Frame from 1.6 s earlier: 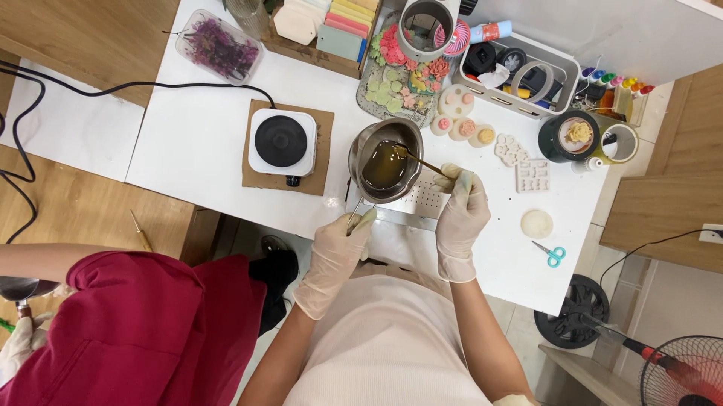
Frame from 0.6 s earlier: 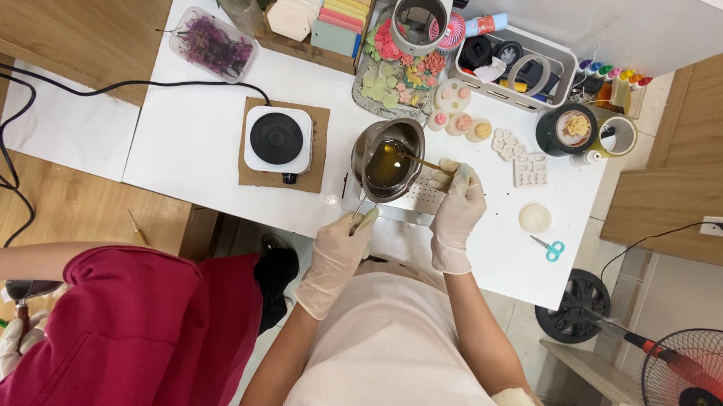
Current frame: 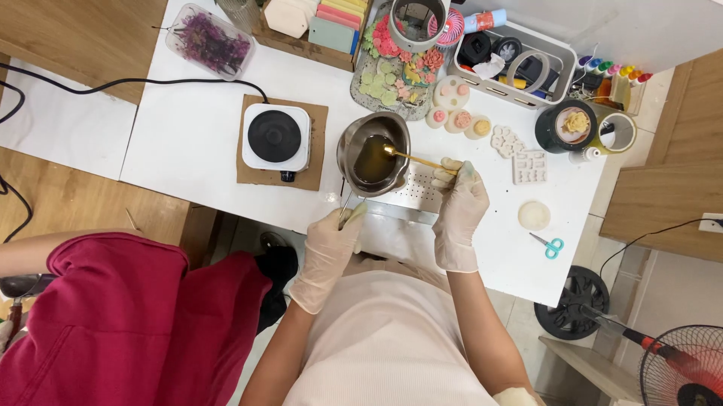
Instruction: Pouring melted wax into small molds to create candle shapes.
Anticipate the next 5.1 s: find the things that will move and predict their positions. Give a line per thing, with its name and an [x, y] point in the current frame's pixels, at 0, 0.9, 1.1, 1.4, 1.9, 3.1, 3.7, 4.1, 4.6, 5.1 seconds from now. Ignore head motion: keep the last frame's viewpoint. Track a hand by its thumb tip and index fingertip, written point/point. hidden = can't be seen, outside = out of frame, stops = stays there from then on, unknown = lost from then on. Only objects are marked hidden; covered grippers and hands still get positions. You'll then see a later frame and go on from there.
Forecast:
steel melting pot: [374, 155] [347, 148] [348, 149] [357, 152] [373, 155] [371, 157] [349, 153] [348, 154] [360, 155] [373, 160]
long gold spoon: [420, 160] [415, 188] [411, 191] [426, 177] [414, 159] [415, 163] [423, 182] [417, 189] [429, 175] [411, 160]
left hand: [364, 212]/[361, 228] [343, 209]/[341, 218] [345, 207]/[342, 221] [350, 208]/[348, 224] [364, 213]/[357, 225] [363, 211]/[359, 231] [345, 211]/[343, 228] [343, 210]/[344, 227] [352, 211]/[349, 230] [365, 215]/[358, 236]
right hand: [468, 165]/[451, 164] [442, 199]/[436, 195] [432, 204]/[430, 201] [473, 184]/[457, 181] [448, 169]/[434, 164] [461, 166]/[443, 166] [468, 186]/[453, 185] [441, 201]/[439, 200] [474, 184]/[458, 179] [445, 171]/[431, 166]

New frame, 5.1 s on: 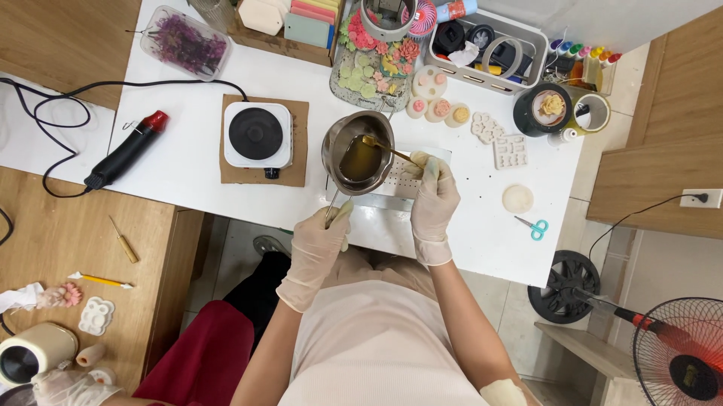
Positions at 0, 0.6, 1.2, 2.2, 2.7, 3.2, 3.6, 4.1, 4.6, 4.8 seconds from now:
steel melting pot: [358, 153] [363, 154] [344, 149] [335, 144] [346, 150] [353, 149] [349, 151] [324, 147] stops
long gold spoon: [396, 152] [395, 154] [403, 160] [401, 185] [399, 155] [392, 152] [391, 152] [401, 165] [398, 176] [394, 180]
left hand: [352, 209]/[346, 231] [356, 209]/[352, 231] [342, 205]/[338, 226] [335, 202]/[334, 220] [342, 205]/[340, 226] [347, 207]/[344, 229] [343, 207]/[341, 228] [326, 204]/[326, 222] stops
right hand: [431, 162]/[417, 157] [437, 156]/[421, 155] [450, 161]/[434, 161] [421, 197]/[422, 194] [442, 162]/[427, 159] [429, 155]/[415, 153] [436, 153]/[419, 153] [449, 164]/[433, 164] [431, 186]/[426, 183] [419, 195]/[418, 192]

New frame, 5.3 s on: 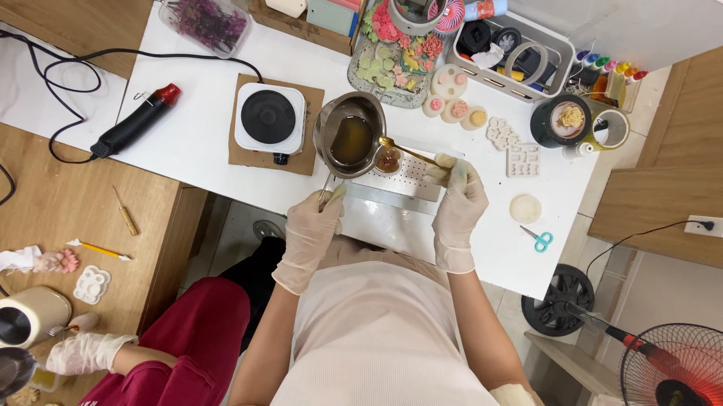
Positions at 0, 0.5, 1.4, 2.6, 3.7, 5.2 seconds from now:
long gold spoon: [415, 155] [402, 144] [408, 146] [418, 174] [389, 142] [419, 177]
right hand: [461, 164]/[444, 160] [435, 152]/[420, 148] [453, 152]/[436, 150] [441, 187]/[438, 187] [430, 146]/[412, 146] [444, 191]/[440, 189]

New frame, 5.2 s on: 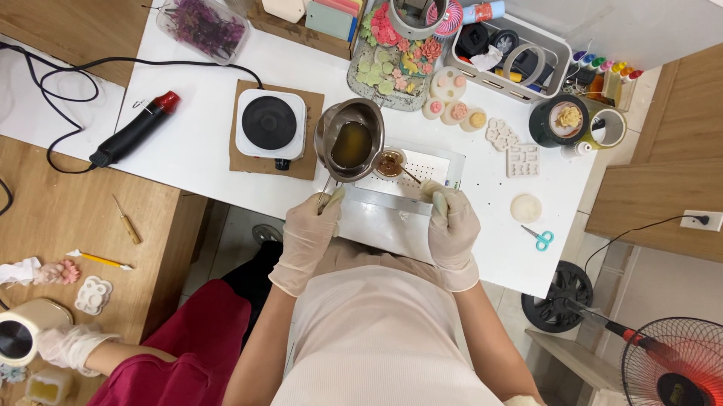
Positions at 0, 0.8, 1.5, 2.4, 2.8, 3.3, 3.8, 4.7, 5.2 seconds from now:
long gold spoon: [413, 177] [395, 149] [394, 148] [416, 162] [421, 171] [412, 176] [420, 164] [387, 150] [386, 151]
right hand: [439, 191]/[435, 189] [429, 159]/[413, 153] [438, 153]/[421, 152] [463, 167]/[446, 167] [462, 182]/[446, 180] [425, 199]/[426, 190] [472, 171]/[456, 169] [418, 158]/[406, 153] [430, 155]/[413, 154]

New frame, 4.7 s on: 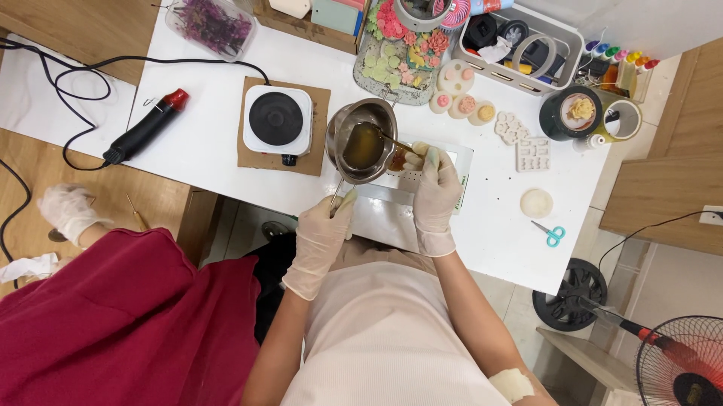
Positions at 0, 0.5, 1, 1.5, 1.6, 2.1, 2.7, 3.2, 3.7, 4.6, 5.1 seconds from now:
long gold spoon: [399, 143] [398, 144] [406, 146] [438, 166] [439, 168] [435, 169] [438, 153] [414, 149] [408, 150] [438, 162] [439, 167]
right hand: [430, 151]/[418, 147] [443, 149]/[425, 148] [453, 151]/[435, 150] [484, 175]/[468, 172] [486, 178]/[468, 176] [467, 188]/[462, 184] [487, 163]/[473, 159] [451, 155]/[437, 151] [453, 151]/[435, 152] [489, 168]/[471, 167] [478, 185]/[469, 180]

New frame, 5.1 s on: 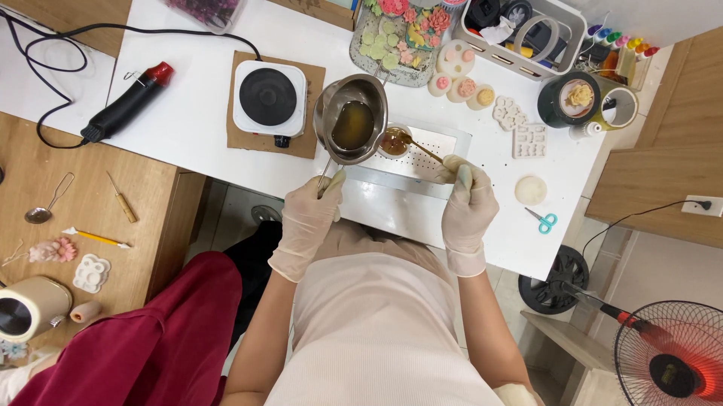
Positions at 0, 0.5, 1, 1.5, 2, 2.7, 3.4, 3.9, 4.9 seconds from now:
long gold spoon: [426, 150] [421, 153] [403, 133] [396, 130] [401, 133] [423, 150] [416, 157] [413, 140] [390, 127]
right hand: [464, 169]/[456, 164] [450, 169]/[447, 164] [443, 144]/[430, 137] [435, 137]/[419, 134] [449, 138]/[432, 137] [471, 156]/[454, 155] [442, 176]/[441, 172] [461, 149]/[443, 146] [434, 130]/[415, 130]

